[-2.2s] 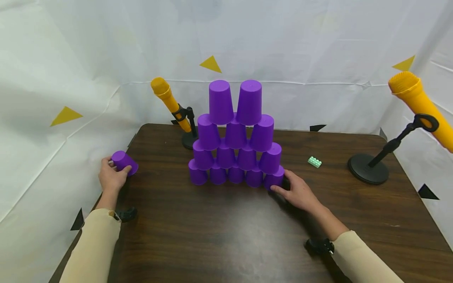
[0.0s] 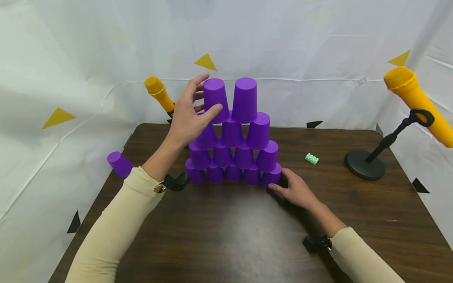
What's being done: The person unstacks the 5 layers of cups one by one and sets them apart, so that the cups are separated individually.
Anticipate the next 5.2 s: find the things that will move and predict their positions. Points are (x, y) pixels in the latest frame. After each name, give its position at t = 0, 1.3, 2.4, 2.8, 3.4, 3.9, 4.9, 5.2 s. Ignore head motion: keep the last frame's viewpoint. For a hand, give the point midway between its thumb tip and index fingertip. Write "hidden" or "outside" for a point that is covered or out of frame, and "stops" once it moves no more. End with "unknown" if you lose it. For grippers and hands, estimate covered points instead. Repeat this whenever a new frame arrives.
purple plastic cup: (216, 100) (137, 148) (139, 164) (139, 164) (139, 164) (142, 166) stops
left hand: (218, 93) (139, 141) (140, 158) (141, 159) (139, 159) (149, 127) (243, 94) (246, 94)

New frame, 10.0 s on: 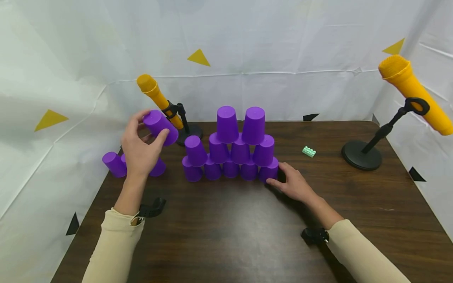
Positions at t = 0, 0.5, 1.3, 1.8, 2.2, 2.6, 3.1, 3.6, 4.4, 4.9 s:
purple plastic cup: (161, 128) (167, 153) (173, 161) stops
purple plastic cup: (227, 124) (227, 124) (227, 124) (227, 124) (227, 124) (227, 124) (228, 124) (225, 124) (103, 170) (108, 180)
left hand: (166, 123) (171, 147) (177, 154) (175, 155) (173, 138) (212, 121) (231, 122) (225, 122) (107, 163) (109, 175)

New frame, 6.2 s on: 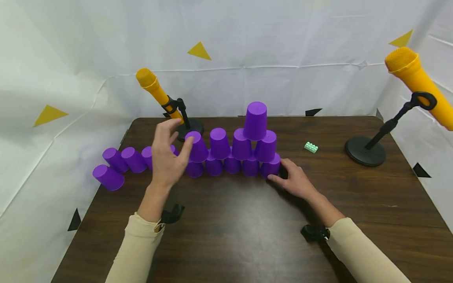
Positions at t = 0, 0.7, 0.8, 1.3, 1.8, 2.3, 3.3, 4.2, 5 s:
purple plastic cup: (256, 121) (256, 120) (256, 120) (239, 121) (139, 150) (127, 174) (127, 175) (121, 174) (121, 174)
left hand: (190, 130) (257, 118) (258, 118) (239, 120) (143, 147) (131, 169) (130, 173) (187, 147) (200, 143)

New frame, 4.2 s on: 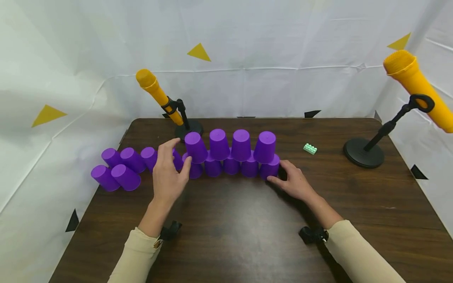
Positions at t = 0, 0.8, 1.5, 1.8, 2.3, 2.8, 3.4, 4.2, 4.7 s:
purple plastic cup: (196, 148) (198, 147) (145, 174) stops
purple plastic cup: (219, 145) (219, 145) (219, 145) (219, 145) (219, 145) (219, 145) (219, 145) (219, 143) (170, 154)
left hand: (187, 148) (200, 144) (151, 169) (154, 173) (153, 172) (148, 169) (207, 150) (222, 141) (175, 152)

